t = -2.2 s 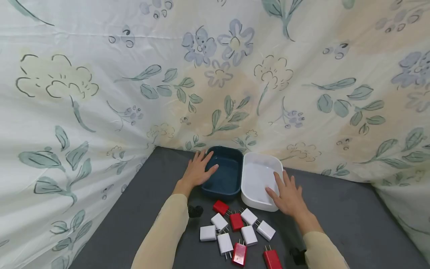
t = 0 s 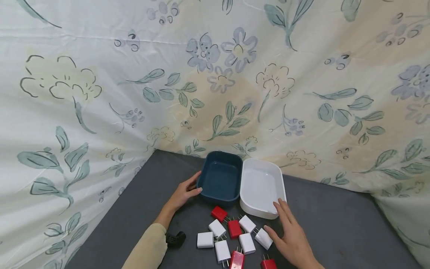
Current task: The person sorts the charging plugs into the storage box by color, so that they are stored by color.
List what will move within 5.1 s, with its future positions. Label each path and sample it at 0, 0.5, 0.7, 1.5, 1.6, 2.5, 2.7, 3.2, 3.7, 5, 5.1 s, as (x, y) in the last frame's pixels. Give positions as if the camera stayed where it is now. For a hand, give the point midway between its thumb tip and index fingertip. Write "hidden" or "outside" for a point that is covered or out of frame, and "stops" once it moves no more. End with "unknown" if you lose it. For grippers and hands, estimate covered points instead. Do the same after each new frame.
red charging plug: (268, 265) (268, 265) (268, 265) (268, 265) (268, 265) (267, 261) (266, 260) (259, 253) (249, 235) (230, 209) (229, 208)
right hand: (271, 216) (261, 238) (264, 244) (274, 260) (274, 260) (274, 258) (273, 255) (263, 248) (252, 232) (233, 208) (233, 207)

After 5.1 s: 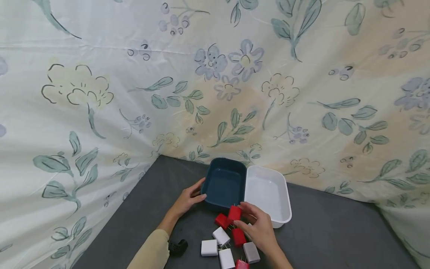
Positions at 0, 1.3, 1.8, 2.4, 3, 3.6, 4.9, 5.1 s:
red charging plug: (234, 214) (233, 200) (232, 194) (232, 196) (226, 202) stops
right hand: (238, 213) (237, 198) (236, 192) (238, 192) (241, 194) (242, 199) (242, 217) (241, 220)

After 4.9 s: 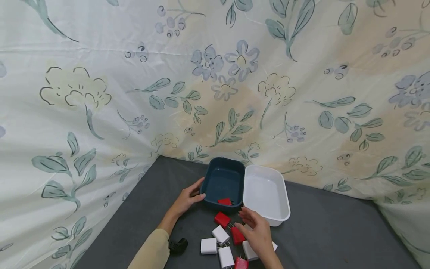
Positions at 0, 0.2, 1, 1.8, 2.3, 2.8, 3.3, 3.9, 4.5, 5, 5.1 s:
white charging plug: (275, 246) (275, 246) (275, 246) (275, 246) (275, 246) (267, 243) (268, 244) (268, 243) (269, 238) (272, 234) (273, 233)
right hand: (240, 216) (239, 219) (249, 229) (266, 230) (268, 232) (266, 237) (266, 240) (266, 239) (269, 233) (271, 227) (273, 226)

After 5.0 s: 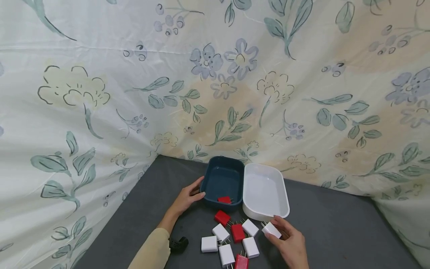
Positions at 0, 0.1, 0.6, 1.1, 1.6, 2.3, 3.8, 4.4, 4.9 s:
white charging plug: (272, 231) (273, 230) (276, 220) (274, 215) (270, 209) (268, 201) (265, 208) stops
right hand: (271, 225) (273, 223) (275, 214) (274, 210) (270, 204) (269, 198) stops

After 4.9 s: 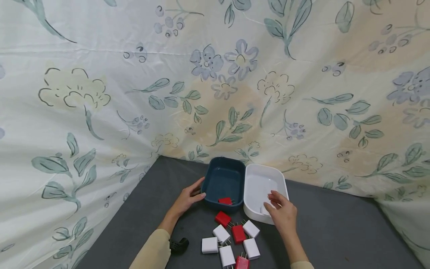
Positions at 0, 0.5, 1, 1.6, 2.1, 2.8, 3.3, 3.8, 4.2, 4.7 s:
right hand: (270, 198) (271, 202) (270, 206) (271, 211) (269, 218) (260, 224) (258, 227) stops

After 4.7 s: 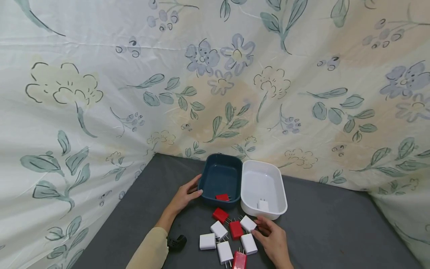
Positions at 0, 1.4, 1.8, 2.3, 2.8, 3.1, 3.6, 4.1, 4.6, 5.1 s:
white charging plug: (248, 223) (249, 223) (250, 222) (249, 221) (249, 220) (250, 218) (250, 215) (251, 210) (252, 204) (256, 202)
right hand: (256, 225) (257, 224) (258, 224) (257, 224) (257, 222) (258, 221) (260, 218) (260, 212) (262, 207) (265, 204)

